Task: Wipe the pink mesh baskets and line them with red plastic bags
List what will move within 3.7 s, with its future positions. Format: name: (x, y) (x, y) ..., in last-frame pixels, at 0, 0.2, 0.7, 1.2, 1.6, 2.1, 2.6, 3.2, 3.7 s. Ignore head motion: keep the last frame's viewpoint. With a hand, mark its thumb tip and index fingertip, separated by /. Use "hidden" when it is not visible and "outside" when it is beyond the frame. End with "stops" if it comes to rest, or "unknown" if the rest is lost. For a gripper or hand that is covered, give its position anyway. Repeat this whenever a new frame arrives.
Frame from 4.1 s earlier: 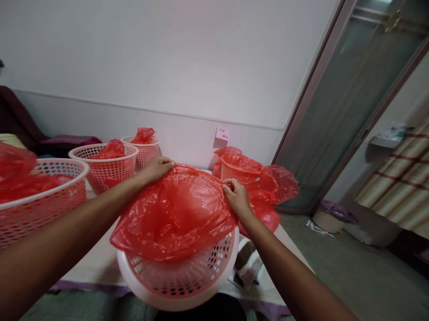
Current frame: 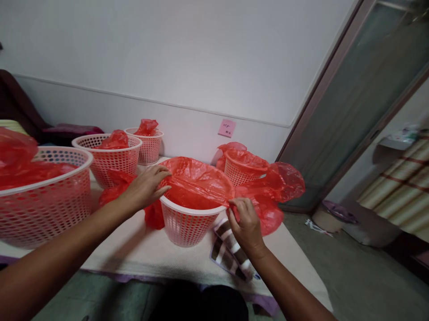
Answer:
small pink mesh basket: (192, 212) (192, 212) (191, 212) (191, 212) (190, 212) (188, 211) (191, 212) (191, 225) (191, 225)
red plastic liner bag: (196, 183) (197, 182) (194, 185) (193, 189) (192, 188) (192, 187) (195, 200) (197, 220) (195, 220)
left hand: (169, 186)/(172, 178) (169, 182)/(171, 182) (157, 192)/(157, 188) (155, 198)/(153, 197) (158, 204)/(156, 202) (149, 186)/(152, 191) (153, 191)/(153, 189) (148, 190)/(150, 201) (150, 201)/(149, 202)
right hand: (233, 208)/(228, 203) (233, 207)/(227, 205) (232, 212)/(227, 213) (225, 222)/(220, 223) (226, 221)/(223, 225) (205, 218)/(201, 212) (218, 240)/(211, 241) (231, 265)/(223, 267) (229, 264)/(220, 266)

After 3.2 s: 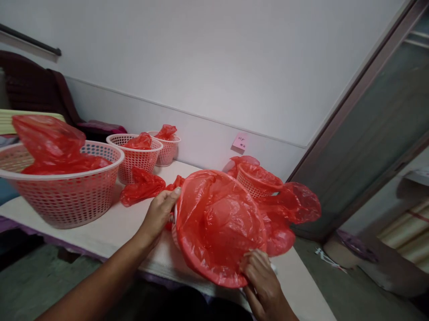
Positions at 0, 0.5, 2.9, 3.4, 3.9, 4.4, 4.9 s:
small pink mesh basket: (214, 230) (213, 230) hidden (209, 257) (208, 256) (203, 264) (204, 264)
red plastic liner bag: (220, 226) (217, 226) hidden (216, 258) (220, 262) (207, 264) (208, 263)
left hand: (182, 192)/(179, 201) (177, 201)/(177, 203) unknown

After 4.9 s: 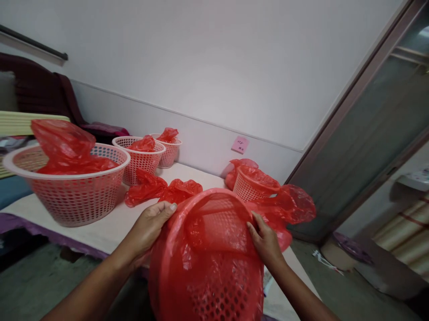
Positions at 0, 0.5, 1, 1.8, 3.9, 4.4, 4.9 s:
small pink mesh basket: (208, 257) (209, 220) (197, 209) (189, 205) (216, 169) stops
red plastic liner bag: (212, 255) (214, 214) (201, 195) (189, 190) (218, 158) stops
crumpled red plastic bag: (181, 192) (181, 192) (181, 192) (181, 192) (181, 192) (203, 192) (198, 190)
left hand: (180, 204)/(181, 212) (170, 210)/(171, 212) (182, 205)/(183, 212) (167, 199)/(173, 193) (217, 169)/(217, 172) (195, 210)/(194, 205) (192, 212)/(190, 201)
right hand: (247, 222)/(246, 213) (243, 212)/(244, 212) (232, 201)/(234, 206) (219, 268)/(216, 266) unknown

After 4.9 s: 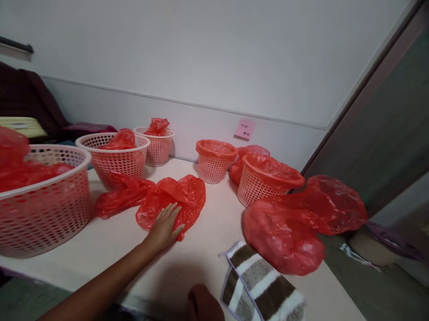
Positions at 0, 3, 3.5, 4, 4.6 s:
crumpled red plastic bag: (173, 203) (177, 205) (181, 204) (176, 184) (179, 189)
narrow crumpled red plastic bag: (123, 195) hidden (148, 178) stops
right hand: (195, 302)/(189, 298) (187, 258)/(182, 244) stops

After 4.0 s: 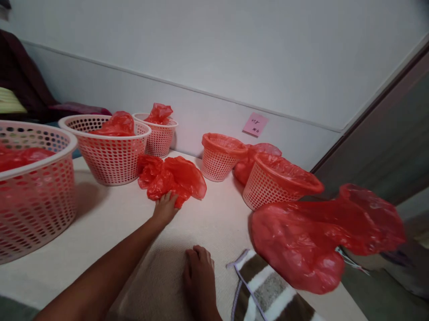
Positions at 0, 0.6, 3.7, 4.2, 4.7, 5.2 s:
crumpled red plastic bag: (178, 180) (183, 187) stops
filled red plastic bag: (17, 158) (17, 158) hidden hidden hidden (247, 200)
left hand: (181, 206)/(180, 196) (57, 216)/(58, 187) unknown
right hand: (192, 266)/(186, 253) (192, 270)/(186, 255) (194, 293)/(186, 278) (193, 293)/(186, 277) (192, 300)/(185, 282) (189, 305)/(185, 289)

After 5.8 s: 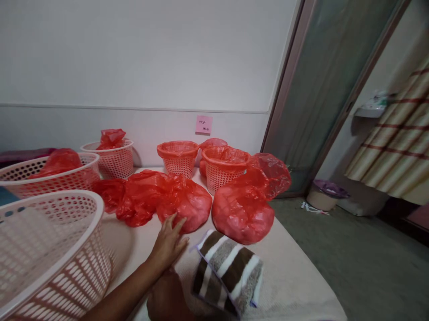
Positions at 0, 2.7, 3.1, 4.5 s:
brown and white striped towel: (228, 271) outside outside outside
left hand: (184, 236)/(184, 219) outside outside outside/(94, 315)

